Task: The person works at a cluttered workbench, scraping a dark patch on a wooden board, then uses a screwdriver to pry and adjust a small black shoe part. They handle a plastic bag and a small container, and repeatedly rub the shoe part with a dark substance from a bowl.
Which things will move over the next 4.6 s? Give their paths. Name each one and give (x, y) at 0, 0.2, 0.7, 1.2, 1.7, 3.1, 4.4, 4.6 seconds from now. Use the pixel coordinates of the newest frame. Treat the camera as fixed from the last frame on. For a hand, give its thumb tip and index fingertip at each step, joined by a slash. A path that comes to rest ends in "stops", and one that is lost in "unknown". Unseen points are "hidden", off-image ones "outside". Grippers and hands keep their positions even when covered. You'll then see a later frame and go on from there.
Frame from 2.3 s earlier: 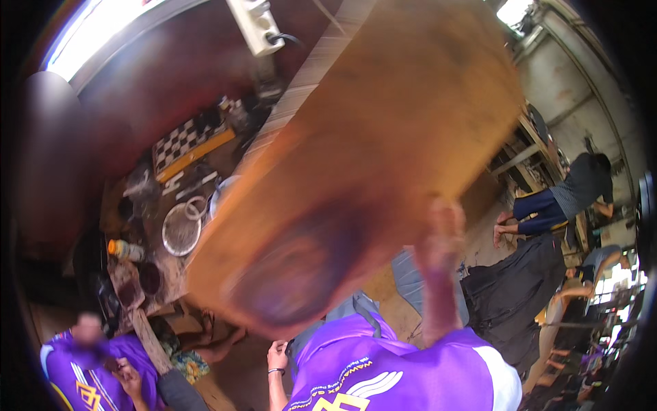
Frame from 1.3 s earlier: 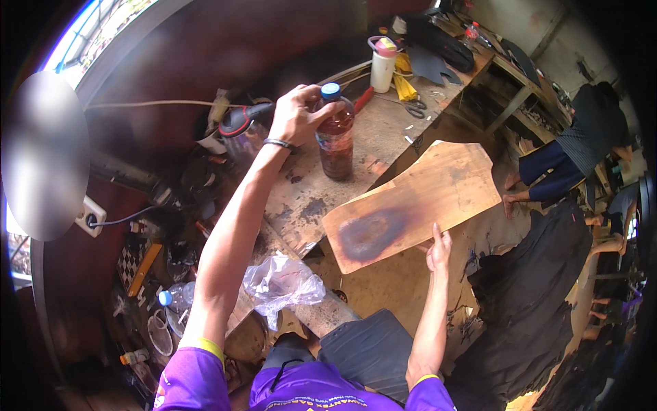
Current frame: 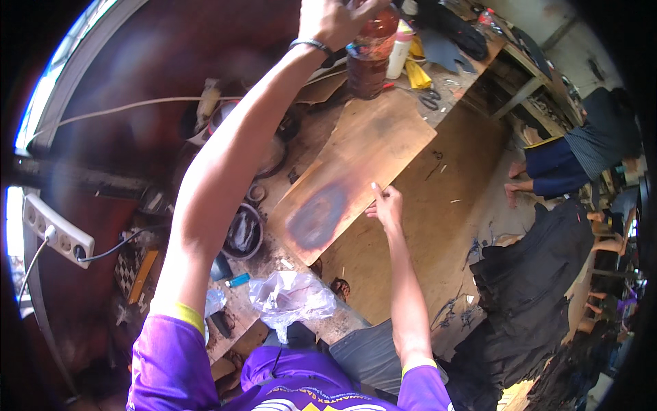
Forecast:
wooden board with dark patch: (354, 175) (354, 173) (338, 179) (338, 179) (338, 179) (345, 180) (352, 175) (351, 174)
large bottle of brown liquid with blue cap: (370, 46) (378, 48) (391, 89) (339, 78) (310, 73) (308, 82) stops
left hand: outside (376, 4)/outside (412, 73)/(394, 58) (385, 174)/(350, 112) (338, 279)/(336, 257) (350, 296)/(334, 285) (349, 301)/(335, 297) (346, 298)/(333, 295)
right hand: (374, 182)/(377, 198) (372, 183)/(377, 196) (363, 138)/(403, 114) (331, 110)/(365, 88) (308, 105)/(335, 75) (349, 209)/(364, 219) (378, 185)/(376, 198) (375, 186)/(376, 198)

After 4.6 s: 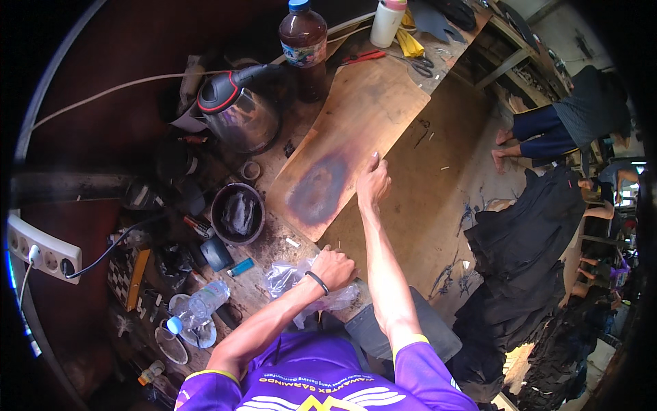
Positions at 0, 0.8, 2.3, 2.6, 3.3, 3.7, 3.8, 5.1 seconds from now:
left hand: (354, 272)/(340, 271) (338, 260)/(325, 237) (352, 207)/(336, 166) (353, 208)/(335, 164) (316, 287)/(314, 275) (311, 292)/(311, 280) (312, 291)/(312, 279) (306, 280)/(309, 271)
right hand: (374, 154)/(374, 167) (322, 229)/(308, 204) (375, 158)/(376, 172) (375, 154)/(375, 166) (271, 186)/(263, 179) (273, 182)/(261, 177) (274, 182)/(260, 176) (272, 162)/(271, 153)

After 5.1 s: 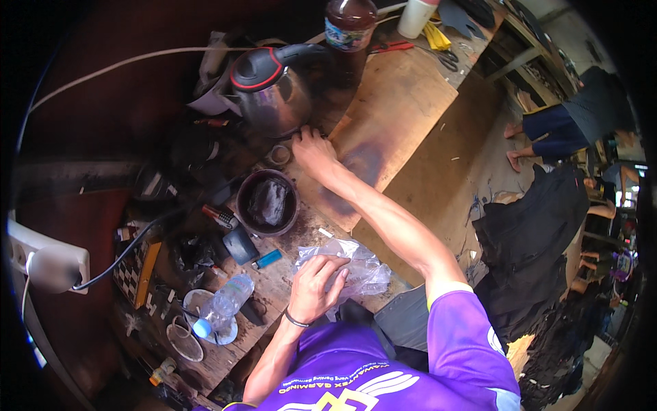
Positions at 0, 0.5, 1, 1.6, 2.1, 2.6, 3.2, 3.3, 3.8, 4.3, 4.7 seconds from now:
wooden board with dark patch: (382, 134) (382, 134) (378, 136) (387, 140) (384, 137) (380, 145) stops
left hand: (343, 272)/(346, 263) (366, 181)/(358, 165) (368, 161)/(342, 118) (374, 171)/(352, 128) (365, 203)/(362, 196) (383, 271)/(369, 266) (385, 273)/(373, 262) (386, 273)/(374, 262) (378, 271)/(370, 268) (372, 237)/(371, 228) (353, 162)/(355, 153)
right hand: (299, 148)/(297, 139) (431, 143)/(420, 148) (377, 163)/(388, 180) (379, 177)/(379, 186) (379, 172)/(377, 189) (379, 174)/(381, 195) (387, 171)/(389, 194) (387, 174)/(390, 197) (382, 175)/(382, 194) stops

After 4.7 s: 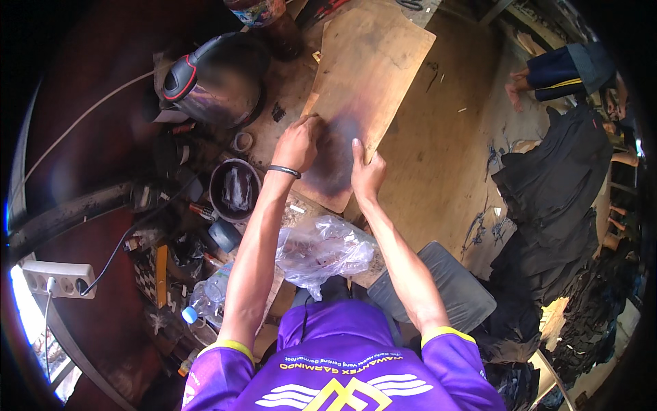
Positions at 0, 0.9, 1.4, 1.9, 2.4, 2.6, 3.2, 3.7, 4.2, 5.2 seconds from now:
left hand: (318, 130)/(321, 121) (365, 87)/(360, 66) (396, 76)/(383, 50) stops
right hand: (355, 140)/(359, 155) (354, 142)/(356, 157) (366, 157)/(370, 172) (435, 161)/(426, 152) (415, 65)/(410, 66) (454, 65)/(455, 66) (425, 64)/(428, 63) (398, 49)/(398, 47) (395, 52)/(391, 49) (400, 44)/(404, 43)

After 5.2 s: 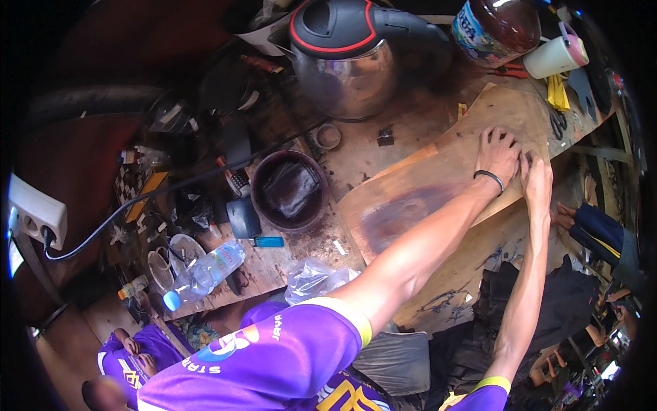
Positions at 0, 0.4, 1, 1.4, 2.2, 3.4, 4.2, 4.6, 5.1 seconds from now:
screwdriver with orange and black handle: (233, 178) (233, 178) (233, 178) (233, 178) (232, 157) (253, 352) (359, 280) (420, 255) (509, 240)
left hand: (516, 160)/(516, 150) (517, 161)/(516, 152) (513, 167)/(515, 144) (343, 261)/(341, 247) (233, 139)/(225, 147) (262, 332)/(263, 302) (380, 272)/(375, 244) (427, 253)/(428, 220) (505, 199)/(511, 152)
right hand: (524, 156)/(526, 155) (523, 155)/(527, 153) (409, 305)/(414, 300) (437, 304)/(443, 294) (416, 325)/(423, 316) (401, 226)/(405, 232) (400, 236)/(403, 241) (419, 272)/(429, 249) (506, 232)/(501, 232)

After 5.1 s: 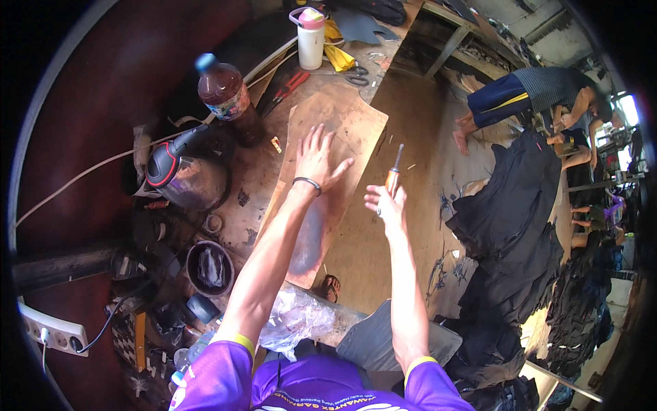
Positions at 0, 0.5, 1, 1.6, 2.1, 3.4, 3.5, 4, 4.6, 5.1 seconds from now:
screwdriver with orange and black handle: (391, 183) (378, 152) (346, 123) (382, 137) (379, 133) (350, 117) (350, 117) (352, 115) hidden hidden
left hand: (353, 163)/(330, 132) (355, 158)/(331, 125) (348, 149)/(339, 130) (350, 145)/(336, 130) (349, 145)/(342, 133) (350, 140)/(345, 136) (349, 140)/(345, 135) (347, 139)/(344, 134) (336, 136)/(329, 128) (329, 138)/(324, 124)
right hand: (379, 180)/(381, 184) (364, 154)/(372, 164) (346, 133)/(352, 131) (371, 139)/(378, 143) (375, 138)/(387, 133) (361, 117)/(361, 105) (360, 117)/(360, 105) (358, 117)/(357, 99) (335, 113)/(333, 104) (327, 111)/(328, 107)

